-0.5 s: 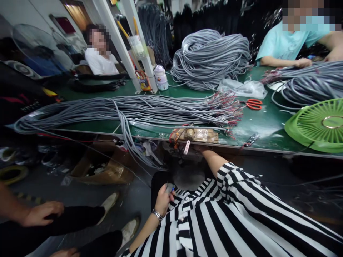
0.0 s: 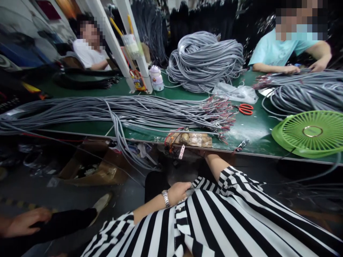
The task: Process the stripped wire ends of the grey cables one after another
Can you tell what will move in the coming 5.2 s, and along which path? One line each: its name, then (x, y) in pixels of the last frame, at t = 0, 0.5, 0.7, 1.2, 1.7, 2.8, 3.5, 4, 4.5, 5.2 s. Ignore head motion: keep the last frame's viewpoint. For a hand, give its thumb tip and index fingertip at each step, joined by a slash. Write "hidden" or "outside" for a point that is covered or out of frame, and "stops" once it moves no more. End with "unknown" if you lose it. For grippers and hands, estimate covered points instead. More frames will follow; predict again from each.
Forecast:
black smartphone with light-edged case: hidden hidden (204, 164) (176, 182) (155, 180) (156, 175) (152, 179) (154, 179) (153, 179) (155, 182)
left hand: (192, 191)/(190, 194) (188, 171)/(186, 179) (185, 164)/(183, 175) (156, 163)/(164, 170) (133, 165)/(148, 163) (137, 158)/(145, 160) (137, 161)/(145, 159) (138, 160)/(146, 158) (134, 157)/(144, 152) (134, 142)/(142, 136)

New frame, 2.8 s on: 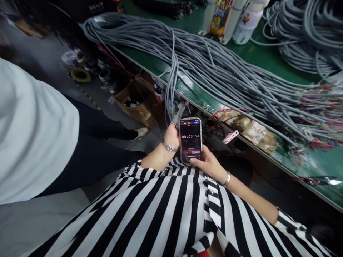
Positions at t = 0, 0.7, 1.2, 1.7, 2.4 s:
black smartphone with light-edged case: (190, 141) (185, 142) (187, 143) (185, 142) (184, 145)
left hand: (179, 114)/(187, 120) (177, 117)/(186, 120) (178, 116)/(188, 119) (176, 111)/(188, 112) (182, 96)/(193, 94)
right hand: (190, 159)/(193, 149) (190, 163)/(186, 150) (194, 169)/(189, 153) (191, 167)/(187, 153) (183, 152)/(186, 151)

